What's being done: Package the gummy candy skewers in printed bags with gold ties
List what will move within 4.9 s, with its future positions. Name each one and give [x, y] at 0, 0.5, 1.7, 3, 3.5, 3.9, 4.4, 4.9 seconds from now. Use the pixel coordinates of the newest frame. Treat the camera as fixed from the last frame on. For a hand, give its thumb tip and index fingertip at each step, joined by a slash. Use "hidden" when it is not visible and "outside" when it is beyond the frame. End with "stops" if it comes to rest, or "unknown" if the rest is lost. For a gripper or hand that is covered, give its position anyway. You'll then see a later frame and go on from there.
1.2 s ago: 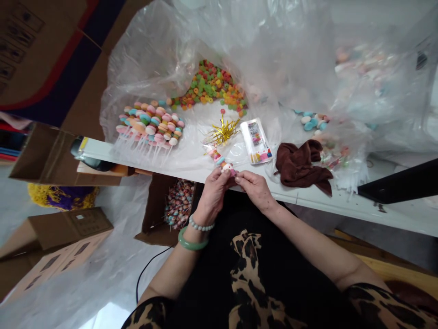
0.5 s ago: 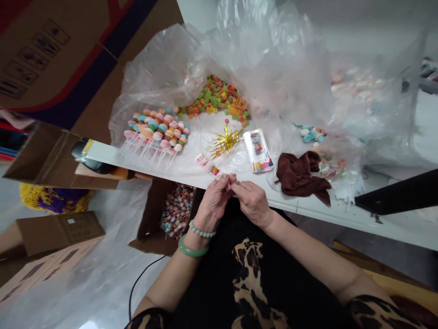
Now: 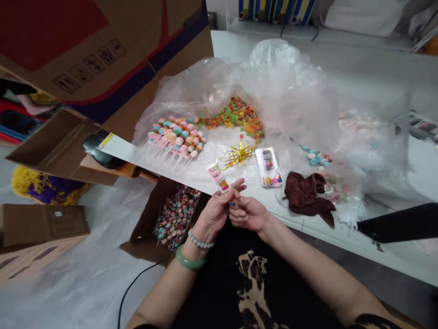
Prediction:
candy skewer in printed bag: [220, 179] [210, 180] [198, 162] [241, 233] [239, 167] [212, 205] [244, 210] hidden
gold twist tie: hidden hidden [227, 166] hidden [221, 177] [227, 193] [232, 207] hidden
left hand: [235, 189]/[239, 190] [227, 181]/[230, 182] [196, 173]/[198, 183] [228, 218]/[222, 220] [221, 180]/[230, 182] [219, 188]/[227, 195] [231, 209]/[231, 208] [208, 208]/[208, 204]
right hand: [227, 195]/[234, 207] [224, 192]/[223, 196] [226, 150]/[222, 153] [232, 223]/[228, 223] [225, 180]/[226, 192] [227, 205]/[228, 205] [229, 206]/[232, 212] [275, 171]/[280, 165]

